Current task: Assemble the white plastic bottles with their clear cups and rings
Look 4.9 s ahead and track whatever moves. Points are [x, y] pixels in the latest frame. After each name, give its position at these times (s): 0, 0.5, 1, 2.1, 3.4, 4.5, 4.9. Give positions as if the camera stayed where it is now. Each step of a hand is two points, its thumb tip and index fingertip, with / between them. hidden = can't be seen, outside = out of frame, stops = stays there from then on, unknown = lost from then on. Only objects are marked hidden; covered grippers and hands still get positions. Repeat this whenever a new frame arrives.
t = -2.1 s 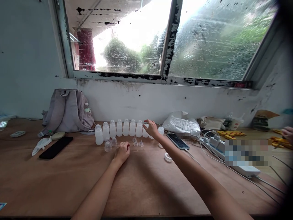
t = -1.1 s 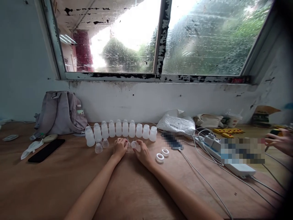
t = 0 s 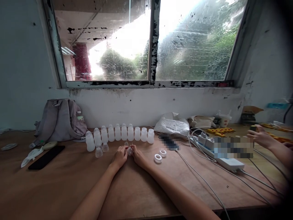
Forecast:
white plastic bottle: [137, 134] [137, 134] [137, 134] [137, 134] [137, 134] [131, 149] [131, 149]
white plastic ring: [130, 150] [130, 151] hidden [131, 152] [129, 149] [123, 145] [122, 145]
clear silicone nipple: [129, 151] [129, 152] hidden [131, 151] [128, 149] [121, 146] [120, 145]
left hand: [127, 151]/[129, 148] [127, 153]/[130, 152] [130, 152]/[133, 152] [132, 154]/[133, 150] [128, 146]/[128, 147] [120, 142]/[122, 146] [119, 141]/[120, 145]
right hand: [133, 154]/[130, 147] [134, 154]/[130, 149] [133, 155]/[130, 149] [134, 153]/[135, 152] [134, 149]/[134, 145] [131, 157]/[132, 146] [132, 155]/[132, 145]

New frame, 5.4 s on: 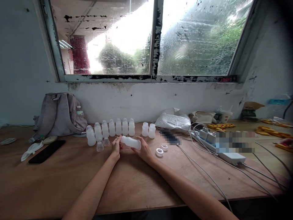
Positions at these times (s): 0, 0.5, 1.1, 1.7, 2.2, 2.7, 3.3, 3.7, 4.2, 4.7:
white plastic bottle: [133, 143] [134, 142] [134, 143] [131, 149] [131, 150] [129, 150] [130, 145] [137, 143] stops
white plastic ring: [124, 139] [125, 139] [127, 140] [124, 146] [124, 147] [123, 147] [125, 139] [130, 138] [131, 140] [130, 142]
clear silicone nipple: [121, 139] [122, 138] [124, 138] hidden hidden hidden [123, 136] [127, 136] [127, 138] [126, 142]
clear plastic cup: [106, 142] [106, 142] [106, 142] [106, 142] [106, 142] [106, 142] [106, 142] [106, 140] [118, 141] [123, 141]
left hand: [121, 137]/[122, 138] [121, 137]/[121, 136] [125, 138]/[125, 136] [125, 138]/[122, 139] [125, 139]/[124, 138] [125, 139]/[124, 140] [122, 136]/[123, 137] [111, 141]/[113, 137] [122, 140]/[120, 139] [121, 136]/[122, 137]
right hand: [134, 147]/[135, 138] [134, 146]/[136, 141] [137, 142]/[137, 142] [131, 148]/[131, 149] [130, 149]/[130, 152] [128, 154]/[130, 150] [132, 145]/[133, 145] [138, 140]/[139, 141] [144, 136]/[140, 141] [142, 137]/[140, 140]

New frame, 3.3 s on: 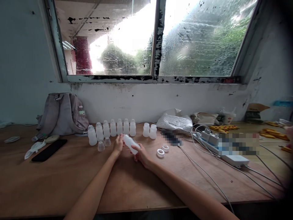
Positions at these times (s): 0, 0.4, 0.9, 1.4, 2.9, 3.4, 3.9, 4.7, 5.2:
white plastic bottle: [131, 145] [138, 143] [139, 143] [138, 144] [139, 148] [140, 146] [132, 148] [133, 144] [140, 129]
white plastic ring: [126, 139] [131, 138] [132, 140] [131, 142] [132, 144] [132, 144] [129, 139] [133, 136] [140, 123]
clear silicone nipple: [124, 136] [129, 136] [128, 138] [127, 142] hidden [129, 142] [127, 134] [133, 133] hidden
clear plastic cup: [107, 142] [107, 139] [119, 141] [124, 141] [128, 144] [129, 143] [127, 135] [133, 133] [140, 121]
left hand: [124, 136]/[124, 137] [112, 141]/[114, 136] [123, 140]/[121, 139] [122, 136]/[123, 137] [128, 140]/[129, 140] [136, 144]/[129, 138] [134, 140]/[124, 131] [139, 153]/[134, 143] [136, 151]/[132, 144]
right hand: [133, 145]/[134, 145] [139, 141]/[140, 141] [145, 136]/[141, 141] [143, 137]/[141, 140] [142, 141]/[138, 145] [142, 139]/[138, 146] [135, 143]/[130, 145] [133, 136]/[134, 132] [140, 120]/[141, 119]

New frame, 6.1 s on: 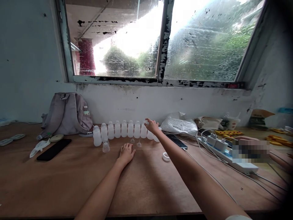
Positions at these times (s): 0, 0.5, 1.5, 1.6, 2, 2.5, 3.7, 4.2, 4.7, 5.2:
white plastic ring: [166, 156] [166, 157] [166, 158] [166, 158] [145, 150] [142, 148] hidden [138, 150] [141, 148] [142, 148]
clear silicone nipple: [139, 145] [139, 145] [136, 151] [136, 151] [136, 149] [136, 150] hidden [138, 150] [141, 148] [142, 148]
left hand: [135, 150]/[134, 146] [135, 150]/[134, 145] [135, 149]/[136, 150] [135, 149]/[136, 150] [135, 148]/[136, 148] [136, 150]/[135, 149] [139, 150]/[139, 149] [137, 146]/[137, 148] [138, 148]/[142, 146] [138, 150]/[143, 148]
right hand: [145, 123]/[146, 120] [140, 142]/[139, 142] [164, 158]/[162, 153] [164, 159]/[162, 154] [146, 152]/[143, 148] [142, 150]/[140, 145] [140, 154]/[137, 146] [141, 152]/[138, 147] [143, 147]/[144, 146] [144, 148]/[143, 145]

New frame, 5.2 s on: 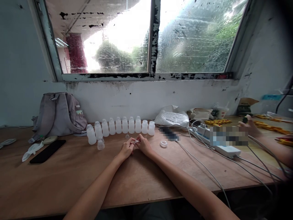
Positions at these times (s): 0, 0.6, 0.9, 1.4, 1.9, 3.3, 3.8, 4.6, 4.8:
white plastic bottle: [145, 127] [145, 127] [145, 127] [144, 128] [136, 139] [134, 140] [134, 140] [135, 142] [138, 141]
white plastic ring: [136, 143] [136, 143] [131, 139] [120, 135] [121, 136] [126, 138] [127, 138] [129, 139] [130, 136]
clear silicone nipple: [135, 143] [134, 143] [129, 139] [119, 136] [120, 137] [123, 137] [124, 137] [125, 137] [127, 134]
left hand: [132, 145]/[136, 142] [134, 140]/[134, 141] [128, 137]/[129, 138] [118, 134]/[120, 138] [118, 134]/[121, 138] [124, 134]/[124, 138] [122, 134]/[121, 135] [127, 136]/[128, 139] [128, 136]/[129, 135]
right hand: [137, 143]/[137, 140] [137, 142]/[137, 139] [133, 137]/[136, 128] [142, 128]/[144, 127] [135, 139]/[138, 130] [136, 144]/[133, 135] [136, 145]/[134, 136] [134, 143]/[134, 138] [139, 135]/[135, 140]

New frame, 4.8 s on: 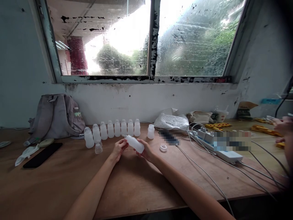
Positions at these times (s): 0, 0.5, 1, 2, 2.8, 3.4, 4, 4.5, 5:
white plastic bottle: [137, 145] [128, 153] [129, 153] [137, 144] [137, 144] [137, 144] [138, 148] [138, 149] [129, 150]
white plastic ring: [129, 140] [124, 148] [124, 149] [131, 138] [128, 144] [127, 144] [129, 147] [129, 148] [121, 144]
clear silicone nipple: [126, 137] hidden hidden [128, 135] [125, 143] [124, 144] [126, 147] [126, 148] [118, 141]
clear plastic cup: [98, 149] [98, 149] [98, 149] [93, 146] [122, 143] [123, 144] [126, 147] [126, 148] [118, 141]
left hand: [127, 140]/[128, 139] [125, 141]/[124, 144] [124, 143]/[125, 144] [103, 143]/[101, 139] [118, 139]/[121, 141] [119, 140]/[122, 142] [122, 143]/[125, 147] [122, 146]/[126, 148] unknown
right hand: [138, 139]/[134, 144] [127, 158]/[127, 148] [126, 157]/[129, 151] [137, 141]/[137, 141] [139, 142]/[139, 141] [138, 143]/[138, 141] [144, 141]/[142, 145] [144, 143]/[142, 146] [131, 150]/[131, 145]

